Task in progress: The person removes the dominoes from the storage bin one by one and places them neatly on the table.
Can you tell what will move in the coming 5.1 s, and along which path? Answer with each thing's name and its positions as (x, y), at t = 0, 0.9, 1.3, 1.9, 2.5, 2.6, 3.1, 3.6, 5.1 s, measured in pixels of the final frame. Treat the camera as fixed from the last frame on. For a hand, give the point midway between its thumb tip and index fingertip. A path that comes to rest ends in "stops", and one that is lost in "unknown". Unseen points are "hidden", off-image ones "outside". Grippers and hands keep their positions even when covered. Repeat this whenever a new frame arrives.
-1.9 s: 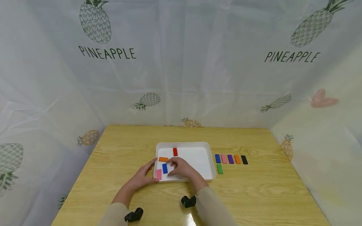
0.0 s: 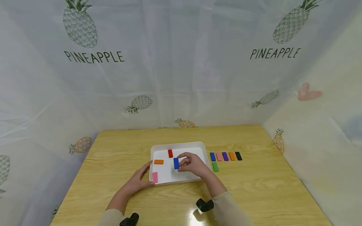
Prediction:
blue domino: (176, 163) (215, 163) (221, 166) (222, 168) (221, 166) stops
right hand: (177, 167) (220, 164) (225, 167) (226, 169) (225, 167) (225, 166) stops

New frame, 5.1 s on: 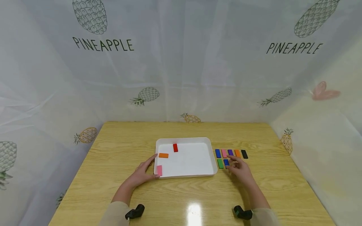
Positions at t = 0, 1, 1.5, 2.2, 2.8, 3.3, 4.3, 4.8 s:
pink domino: (159, 170) (159, 170) (159, 170) (159, 170) (159, 170) (158, 170) (161, 165) (167, 165)
right hand: (229, 163) (181, 165) (167, 168) (161, 172) (160, 174) (160, 174) (161, 169) (167, 168)

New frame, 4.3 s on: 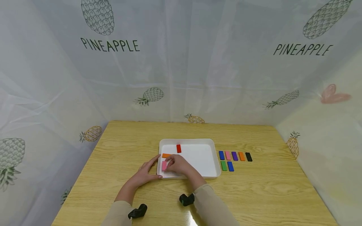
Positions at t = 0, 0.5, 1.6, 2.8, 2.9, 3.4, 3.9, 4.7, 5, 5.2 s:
pink domino: (164, 166) (170, 166) (194, 161) (223, 168) (224, 169) (237, 167) stops
right hand: (164, 170) (171, 168) (195, 162) (225, 170) (227, 171) (240, 169) stops

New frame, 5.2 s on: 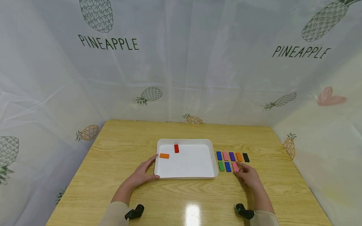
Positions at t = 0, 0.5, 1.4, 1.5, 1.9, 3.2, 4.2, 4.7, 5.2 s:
right hand: (238, 169) (238, 169) (238, 171) (238, 171) (239, 172) (208, 159) (179, 153) stops

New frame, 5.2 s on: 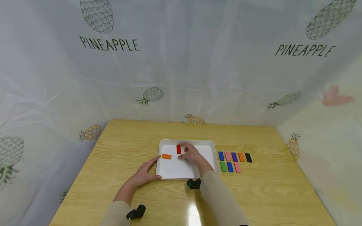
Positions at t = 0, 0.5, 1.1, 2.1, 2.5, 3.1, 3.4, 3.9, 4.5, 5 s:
red domino: (179, 149) (178, 151) (178, 151) (179, 152) (179, 154) (193, 158) (203, 161) (222, 164) (243, 167) (246, 168)
right hand: (179, 153) (179, 154) (179, 154) (180, 154) (180, 156) (193, 161) (204, 164) (225, 166) (247, 168) (251, 170)

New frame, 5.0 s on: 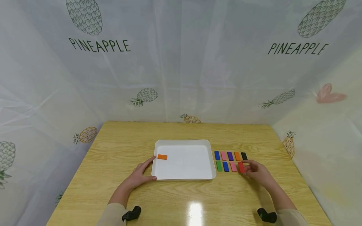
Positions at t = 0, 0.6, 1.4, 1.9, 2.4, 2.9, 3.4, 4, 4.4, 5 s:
right hand: (246, 170) (245, 170) (244, 170) (245, 170) (242, 165) (222, 163) (202, 162) (181, 161) (172, 161) (167, 161)

